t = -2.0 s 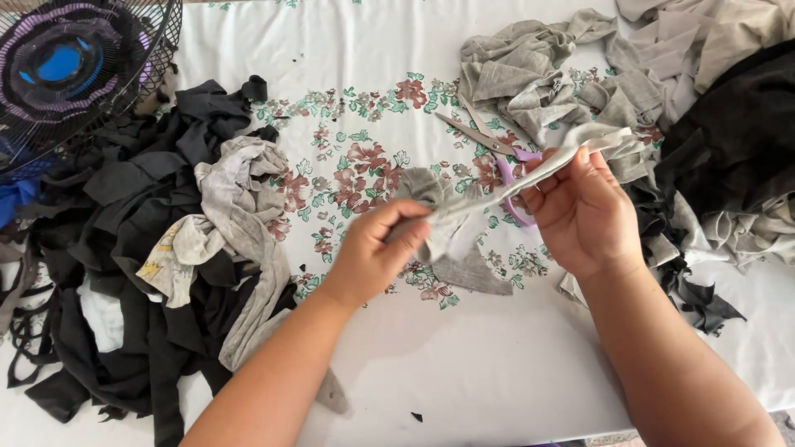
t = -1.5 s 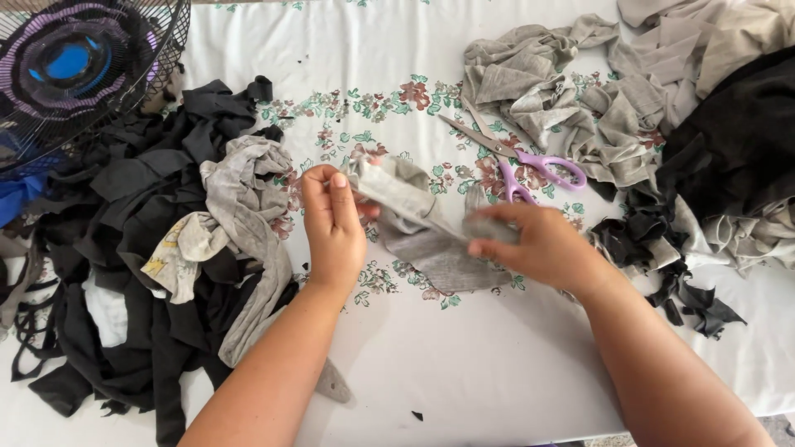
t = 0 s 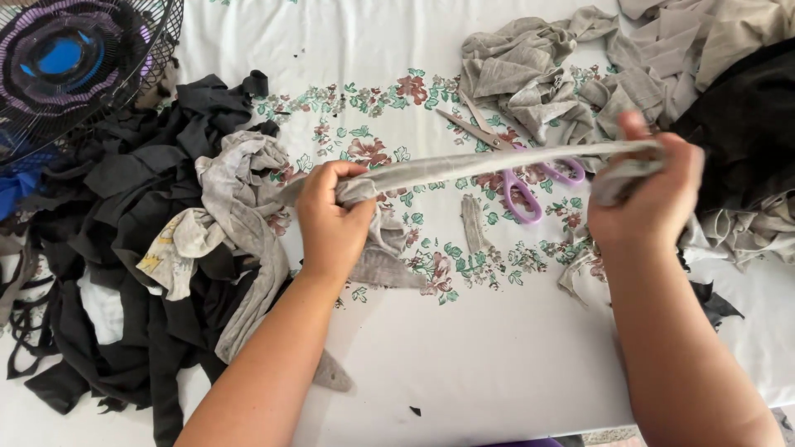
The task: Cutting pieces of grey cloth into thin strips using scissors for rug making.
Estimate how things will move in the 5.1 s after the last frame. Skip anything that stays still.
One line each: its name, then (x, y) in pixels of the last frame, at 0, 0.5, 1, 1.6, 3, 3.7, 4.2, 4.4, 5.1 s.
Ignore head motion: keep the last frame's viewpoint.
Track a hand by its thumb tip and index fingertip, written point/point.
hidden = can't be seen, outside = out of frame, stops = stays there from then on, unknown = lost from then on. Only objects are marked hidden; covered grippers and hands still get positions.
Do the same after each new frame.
long grey cloth strip: (435, 170) (451, 225) (539, 233) (512, 243) (451, 231) (441, 219) (390, 229) (395, 271) (436, 235)
left hand: (376, 190)/(366, 181) (431, 242)/(423, 222) (384, 189)/(391, 203) (473, 266)/(473, 252) (427, 218)/(419, 193) (441, 247)/(470, 274) (383, 186)/(389, 162) (402, 198)/(403, 172) (436, 239)/(440, 211)
right hand: (663, 136)/(645, 134) (490, 202)/(478, 210) (641, 149)/(608, 160) (576, 161)/(548, 168) (533, 185)/(528, 189) (542, 216)/(537, 208) (453, 333)/(422, 281) (464, 385)/(425, 358) (516, 180)/(508, 167)

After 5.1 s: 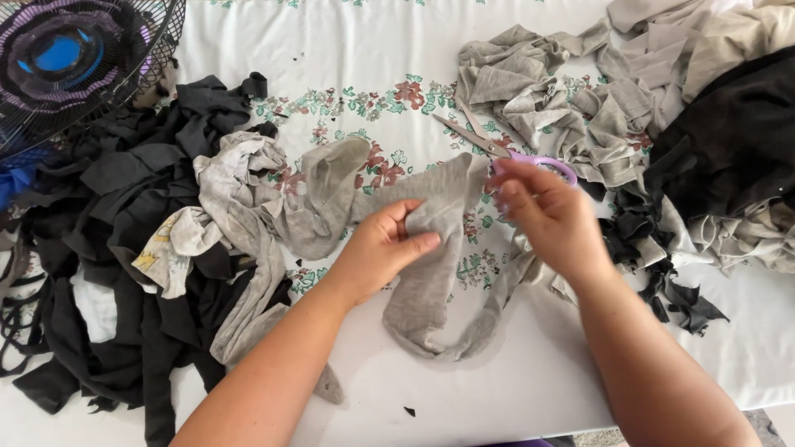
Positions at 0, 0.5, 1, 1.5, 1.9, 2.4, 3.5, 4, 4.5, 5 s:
purple-handled scissors: (503, 153) (509, 165) (517, 114) (457, 231) (462, 258) (470, 252) (464, 265) (467, 266) (469, 263) (477, 269)
long grey cloth strip: (435, 236) (400, 250) (382, 231) (374, 223) (389, 209) (401, 205) (388, 205) (376, 225) (375, 221) (375, 217)
left hand: (435, 240)/(439, 212) (406, 217)/(398, 176) (377, 193)/(372, 163) (375, 189)/(362, 155) (400, 193)/(389, 143) (405, 188)/(394, 140) (406, 228)/(410, 166) (380, 202)/(383, 138) (379, 191)/(389, 176) (384, 214)/(393, 176)
right hand: (515, 183)/(507, 170) (532, 194)/(546, 191) (562, 161)/(517, 158) (501, 263)/(465, 280) (490, 315)/(466, 297) (485, 299)/(477, 295) (488, 308)/(483, 307) (485, 311)/(487, 308) (484, 311)/(491, 307) (496, 320)/(501, 311)

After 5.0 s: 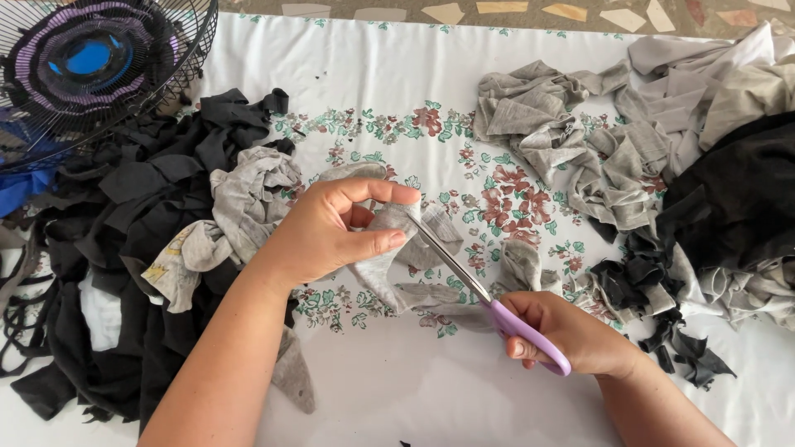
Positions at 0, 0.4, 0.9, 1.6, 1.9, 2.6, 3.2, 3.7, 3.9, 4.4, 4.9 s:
purple-handled scissors: (488, 300) (486, 306) (484, 311) (485, 335) (487, 344) (542, 237) (771, 195) (553, 207) (563, 202) (654, 188) (666, 181)
long grey cloth strip: (391, 242) (396, 243) (394, 256) (395, 239) (393, 240) (384, 231) (513, 227) (461, 232) (454, 234) (464, 233) (471, 238)
shorter grey cloth strip: hidden hidden hidden hidden hidden hidden (454, 304) (473, 342) (417, 322) (334, 286) (332, 285)
left hand: (400, 240)/(411, 203) (401, 256)/(422, 212) (410, 277)/(433, 235) (402, 335)/(438, 297) (402, 349)/(444, 315) (443, 334)/(490, 280) (413, 295)/(417, 278) (400, 356)/(411, 361) (335, 323)/(338, 327) (486, 317)/(453, 314) (473, 276)/(436, 262)
right hand: (504, 353)/(510, 344) (499, 356)/(507, 345) (502, 361)/(515, 348) (513, 381)/(532, 359) (528, 394)/(530, 366) (489, 313)/(494, 272) (680, 211)/(740, 207) (539, 247)/(571, 233) (559, 235)/(585, 226) (602, 229)/(631, 212) (598, 221)/(609, 208)

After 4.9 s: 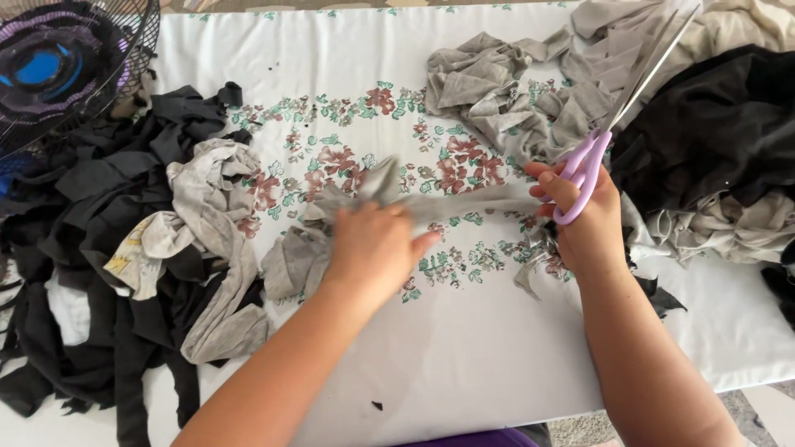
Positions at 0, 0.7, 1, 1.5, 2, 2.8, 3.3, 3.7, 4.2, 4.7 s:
purple-handled scissors: (605, 132) (501, 170) (477, 199) (508, 186) (415, 261) (427, 251) (425, 252) (425, 253) (426, 259) (428, 259)
long grey cloth strip: (429, 205) (336, 228) (422, 260) (428, 264) (320, 190) (355, 194) (355, 200) (349, 199) (341, 201) (341, 202)
left hand: (433, 241)/(398, 232) (421, 245)/(409, 245) (429, 247)/(429, 242) (432, 294)/(405, 282) (300, 164)/(302, 144) (351, 190)/(332, 197) (355, 207)/(345, 148) (352, 194)/(339, 150) (350, 196)/(340, 154) (358, 211)/(342, 148)
right hand: (546, 177)/(557, 164) (475, 234)/(473, 209) (446, 268)/(454, 237) (460, 252)/(471, 243) (450, 304)/(431, 312) (447, 295)/(436, 299) (447, 296)/(433, 297) (444, 295)/(434, 298) (456, 301)/(446, 309) (455, 298)/(448, 308)

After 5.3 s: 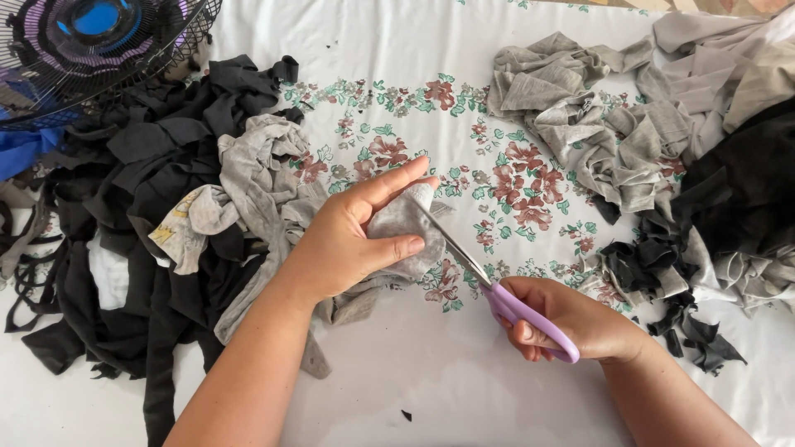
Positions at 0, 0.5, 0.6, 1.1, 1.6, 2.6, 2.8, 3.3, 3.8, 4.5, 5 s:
purple-handled scissors: (488, 284) (501, 288) (501, 289) (499, 294) (511, 300) (502, 305) (516, 266) (450, 209) (502, 215) (613, 147) (529, 191)
long grey cloth strip: (407, 226) (400, 236) (398, 236) (401, 256) (405, 280) (402, 293) (397, 284) (344, 236) (363, 231) (463, 201) (472, 224)
left hand: (422, 246)/(429, 163) (399, 249)/(421, 179) (401, 239)/(414, 176) (406, 232)/(408, 152) (415, 261)/(420, 167) (427, 291)/(435, 182) (421, 282)/(432, 192) (291, 142)/(293, 142) (472, 270)/(449, 254) (390, 215)/(382, 207) (466, 243)/(464, 227)
right hand: (521, 331)/(509, 327) (522, 337)/(524, 328) (516, 336)/(521, 327) (522, 341)/(530, 332) (534, 346)/(550, 328) (525, 354)/(536, 335) (534, 333)/(526, 318) (461, 246)/(482, 233) (458, 302)/(466, 245) (578, 185)/(628, 179) (492, 237)/(511, 216)

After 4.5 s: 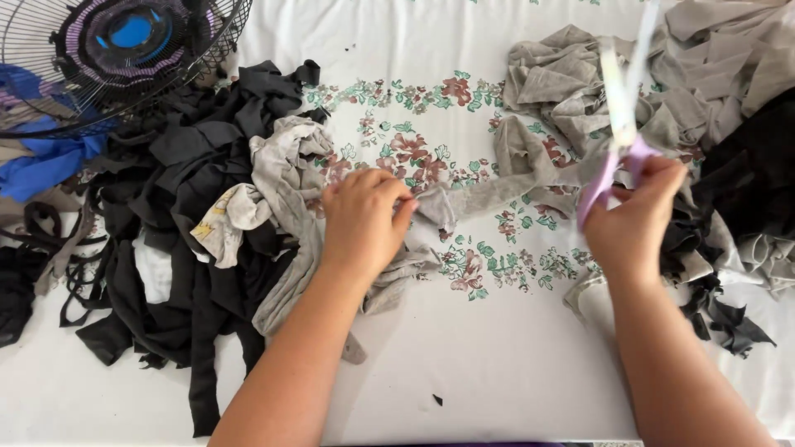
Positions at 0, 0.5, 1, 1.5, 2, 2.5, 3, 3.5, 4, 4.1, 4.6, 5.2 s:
purple-handled scissors: (624, 139) (542, 184) (611, 147) (543, 177) (580, 168) (569, 177) (577, 161) (562, 175) (575, 166) (575, 163) (552, 171) (557, 172)
long grey cloth strip: (478, 196) (488, 217) (497, 206) (484, 229) (503, 246) (497, 250) (499, 231) (495, 219) (487, 220) (487, 217) (483, 236) (495, 230)
left hand: (410, 212)/(402, 204) (483, 234)/(480, 220) (463, 217)/(463, 229) (472, 218)/(455, 200) (464, 264)/(487, 224) (491, 260)/(489, 191) (483, 240)/(483, 229) (477, 218)/(467, 214) (488, 234)/(496, 219) (480, 227)/(486, 216) (500, 265)/(481, 221) (500, 250)/(492, 238)
right hand: (590, 177)/(639, 169) (508, 229)/(525, 208) (547, 193)/(576, 185) (500, 237)/(514, 226) (530, 235)/(532, 209) (536, 262)/(526, 223) (540, 241)/(531, 208) (516, 240)/(524, 218) (519, 232)/(524, 203) (524, 225)/(531, 197) (503, 230)/(517, 214) (506, 228)/(515, 219)

